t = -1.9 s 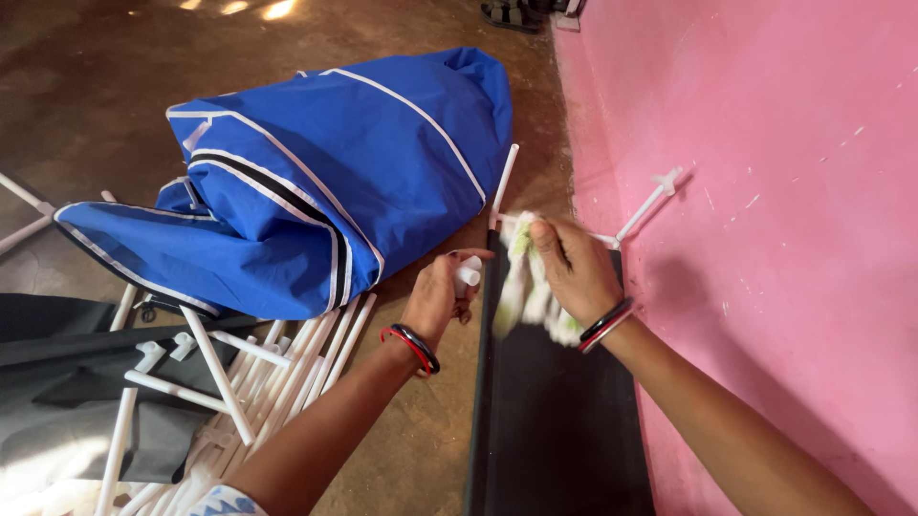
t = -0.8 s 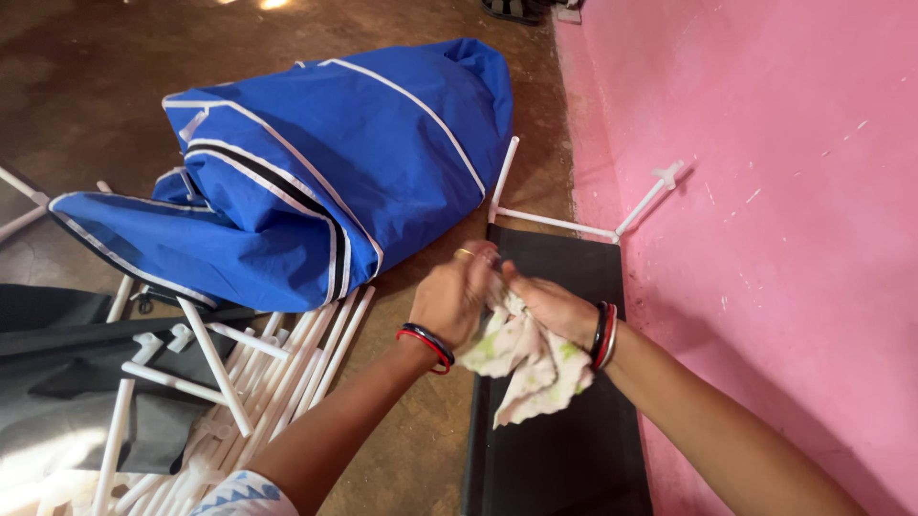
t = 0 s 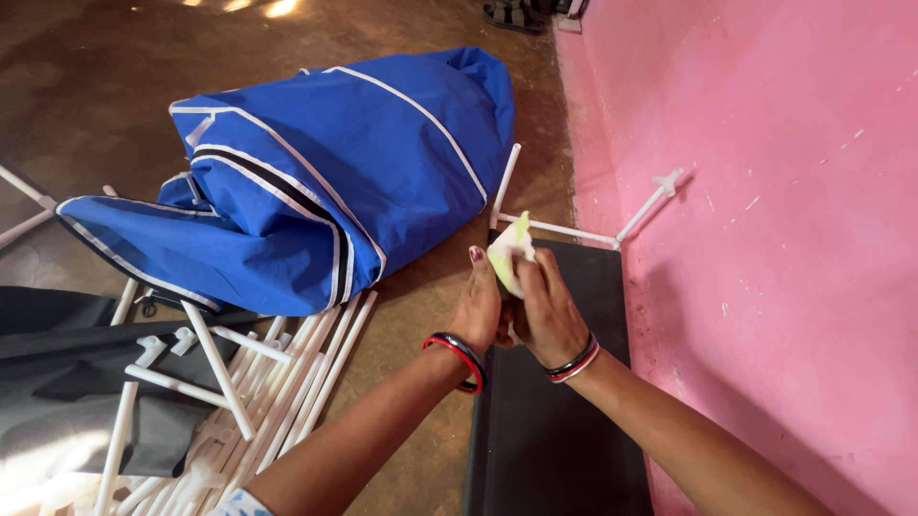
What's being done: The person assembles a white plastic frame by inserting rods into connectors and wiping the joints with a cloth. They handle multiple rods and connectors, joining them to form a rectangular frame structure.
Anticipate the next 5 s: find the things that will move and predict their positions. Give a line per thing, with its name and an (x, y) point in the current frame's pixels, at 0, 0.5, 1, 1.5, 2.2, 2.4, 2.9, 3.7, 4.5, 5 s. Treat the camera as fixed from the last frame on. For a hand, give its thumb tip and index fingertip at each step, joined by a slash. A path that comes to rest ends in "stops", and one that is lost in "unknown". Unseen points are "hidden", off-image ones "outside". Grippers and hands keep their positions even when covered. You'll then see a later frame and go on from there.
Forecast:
white cloth with green stars: (509, 252) (515, 307) (536, 314) (532, 318) (542, 327) (511, 292) (535, 283) (521, 341) (511, 291) (518, 291)
white plastic connector: hidden hidden (511, 265) (500, 281) (505, 269) (503, 269) (500, 269) hidden hidden hidden
left hand: (478, 251)/(512, 278) (497, 282)/(486, 251) (492, 302)/(494, 260) (485, 308)/(487, 259) (495, 283)/(503, 268) (494, 285)/(502, 271) (498, 288)/(508, 291) (504, 311)/(506, 292) (503, 300)/(508, 310) (521, 292)/(529, 291)
right hand: (511, 300)/(511, 258) (511, 254)/(496, 242) (515, 276)/(514, 267) (515, 289)/(498, 283) (539, 272)/(529, 263) (523, 283)/(522, 263) (538, 261)/(540, 233) (527, 257)/(527, 253) (513, 314)/(511, 261) (538, 297)/(527, 261)

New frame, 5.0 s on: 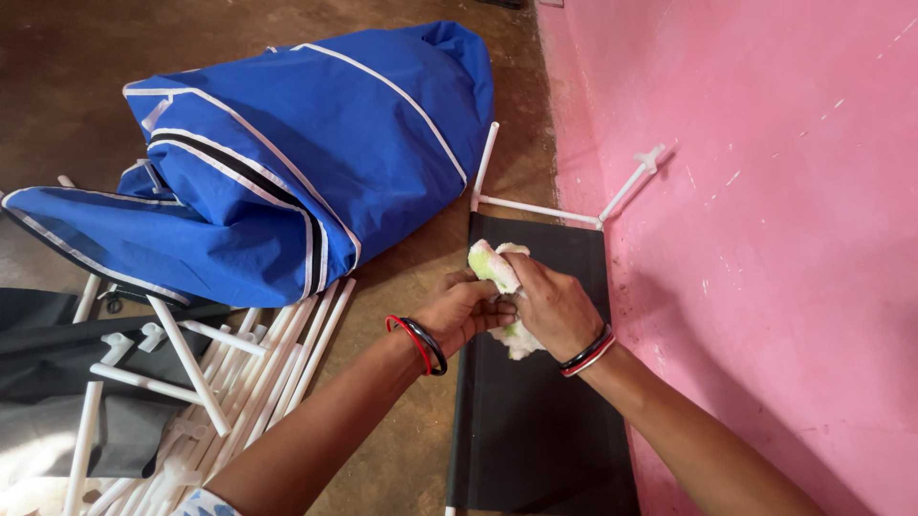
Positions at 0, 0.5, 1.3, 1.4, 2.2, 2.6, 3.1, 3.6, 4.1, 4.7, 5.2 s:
white cloth with green stars: (498, 280) (498, 245) (517, 262) (526, 240) (513, 254) (493, 304) (511, 277) (512, 267) (507, 251) (517, 251) (507, 323)
white plastic connector: hidden hidden hidden hidden hidden (487, 243) (483, 262) (479, 258) (476, 240) hidden hidden
left hand: (501, 280)/(509, 279) (495, 266)/(510, 267) (511, 262)/(505, 266) (504, 265)/(501, 259) (483, 265)/(488, 252) (486, 247)/(490, 255) (482, 247)/(493, 288) (482, 232)/(483, 280) (484, 260)/(486, 268) (493, 279)/(491, 267) (481, 282)/(489, 254)
right hand: (518, 284)/(505, 249) (497, 281)/(502, 232) (523, 272)/(524, 248) (521, 262)/(528, 237) (511, 272)/(512, 235) (505, 278)/(514, 262) (498, 277)/(508, 248) (520, 269)/(504, 254) (513, 274)/(504, 253) (509, 268)/(520, 250) (516, 262)/(510, 259)

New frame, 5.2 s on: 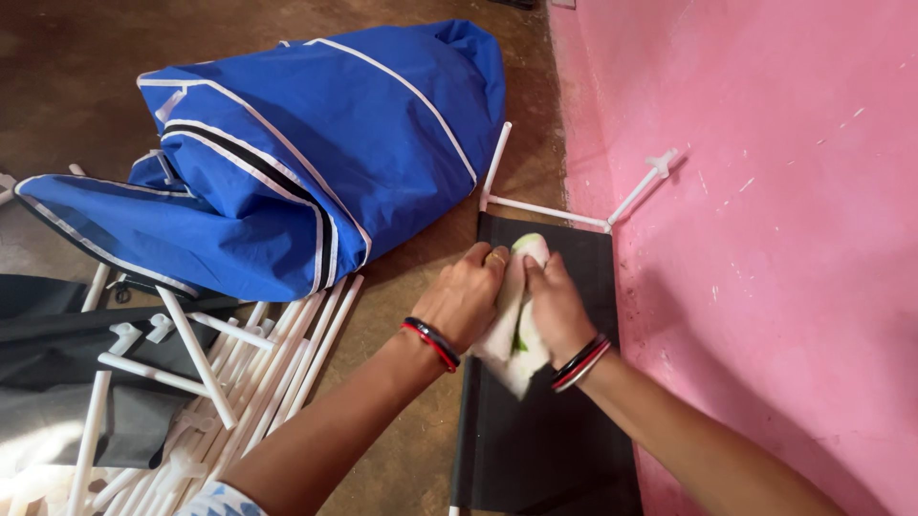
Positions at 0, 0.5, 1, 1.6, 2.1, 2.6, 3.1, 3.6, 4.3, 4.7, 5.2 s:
white cloth with green stars: (514, 322) (516, 314) (519, 330) (525, 272) (531, 275) (546, 255) (548, 283) (517, 287) (557, 327) (534, 290) (541, 225)
white plastic connector: hidden (491, 262) hidden hidden (494, 258) (501, 254) (496, 258) (485, 252) (473, 245) (505, 241) (531, 178)
left hand: (490, 281)/(498, 252) (484, 266)/(497, 256) (503, 280)/(504, 266) (498, 273)/(509, 256) (484, 257)/(493, 256) (496, 255)/(507, 264) (493, 267)/(502, 266) (483, 262)/(493, 257) (470, 239)/(470, 230) (505, 245)/(496, 238) (494, 193)/(497, 182)
right hand: (525, 261)/(518, 258) (538, 252)/(516, 254) (527, 265)/(516, 269) (519, 284)/(520, 250) (548, 254)/(544, 231) (565, 270)/(540, 249) (567, 272)/(537, 254) (545, 284)/(504, 266) (518, 272)/(533, 270) (512, 264)/(507, 235) (536, 179)/(530, 172)

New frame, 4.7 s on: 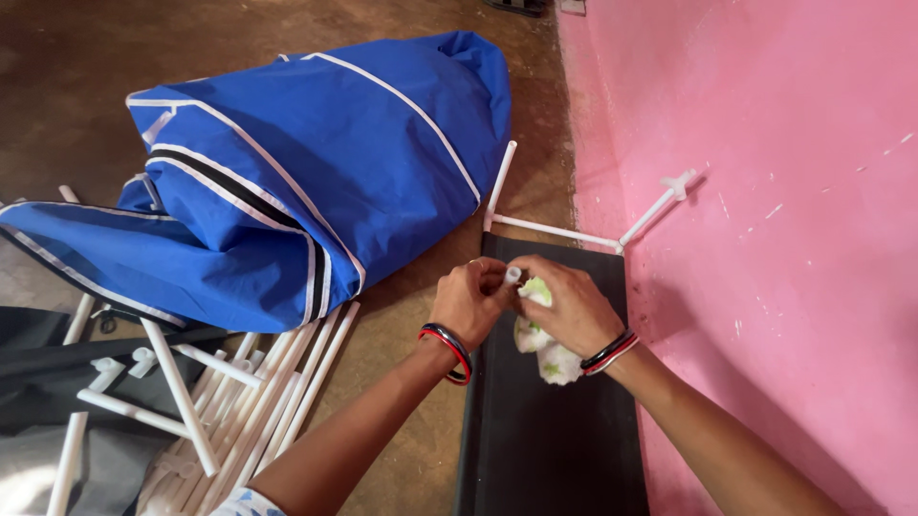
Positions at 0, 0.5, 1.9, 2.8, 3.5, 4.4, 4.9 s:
white cloth with green stars: (545, 333) (553, 254) (531, 163) (541, 159) (539, 160) (551, 187) (541, 179)
white plastic connector: (514, 277) (543, 204) (517, 129) (512, 132) (512, 132) (515, 145) (516, 149)
left hand: (513, 281)/(504, 272) (502, 220)/(504, 207) (504, 141)/(508, 128) (502, 147)/(510, 132) (507, 144)/(510, 131) (512, 162)/(512, 151) (499, 161)/(510, 157)
right hand: (521, 302)/(516, 270) (548, 204)/(540, 195) (520, 124)/(515, 117) (518, 131)/(512, 120) (519, 133)/(510, 121) (526, 150)/(520, 124) (531, 149)/(512, 128)

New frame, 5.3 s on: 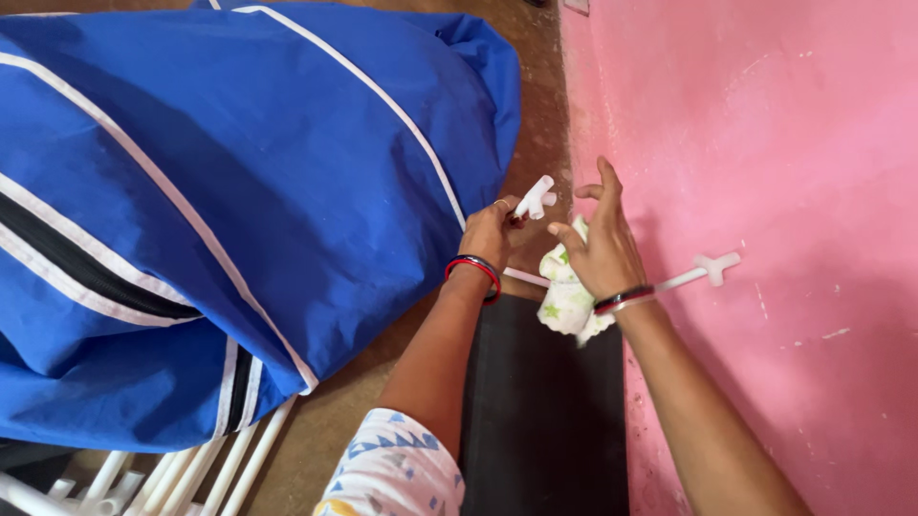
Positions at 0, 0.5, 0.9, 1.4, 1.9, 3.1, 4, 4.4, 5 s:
white cloth with green stars: (568, 287) (554, 261) (533, 259) (543, 287) (467, 437) outside (398, 465) outside outside
white plastic connector: (536, 198) (534, 202) (533, 203) (544, 204) (573, 224) stops
left hand: (505, 221)/(525, 210) (515, 222)/(525, 209) (522, 224)/(524, 209) (486, 283)/(494, 266) (370, 509)/(385, 488) (240, 491)/(232, 466) (333, 477)/(320, 474) outside outside
right hand: (556, 228)/(600, 158) (544, 195)/(552, 175) (536, 191)/(548, 189) (563, 208)/(557, 181) (496, 362)/(469, 357) outside/(341, 503) (383, 430)/(389, 386) (387, 493)/(381, 449) outside/(300, 506)

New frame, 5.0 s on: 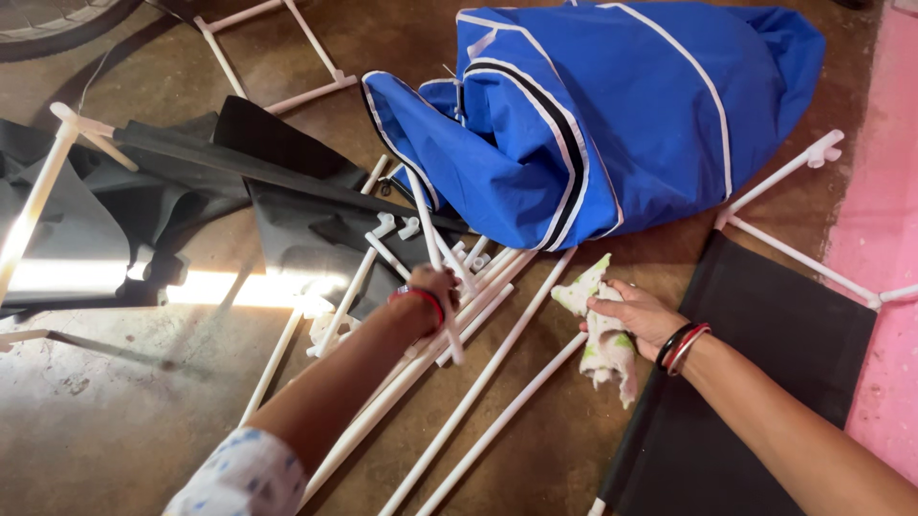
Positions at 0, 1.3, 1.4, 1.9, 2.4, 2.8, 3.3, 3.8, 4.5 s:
white cloth with green stars: (602, 330) (598, 327) (598, 331) (597, 296) (719, 255) (675, 276) (690, 315) (690, 344) (724, 327)
short white plastic rod: hidden hidden hidden (491, 248) (715, 288) (724, 266) (721, 309) (757, 294) (742, 328)
medium white plastic rod: (435, 262) (370, 251) stops
left hand: (444, 273)/(452, 275) (444, 286)/(440, 271) (440, 281)/(436, 273) (517, 218)/(526, 233) (680, 325)/(664, 335) (668, 323)/(650, 317) (680, 358)/(671, 357) (694, 364)/(700, 353) (681, 378)/(669, 393)
right hand: (590, 302)/(586, 285) (582, 306)/(578, 293) (584, 307)/(581, 293) (614, 260)/(590, 249) (850, 174)/(798, 198) (709, 260)/(708, 251) (698, 294)/(686, 304) (728, 299)/(695, 300) (779, 276)/(760, 286)

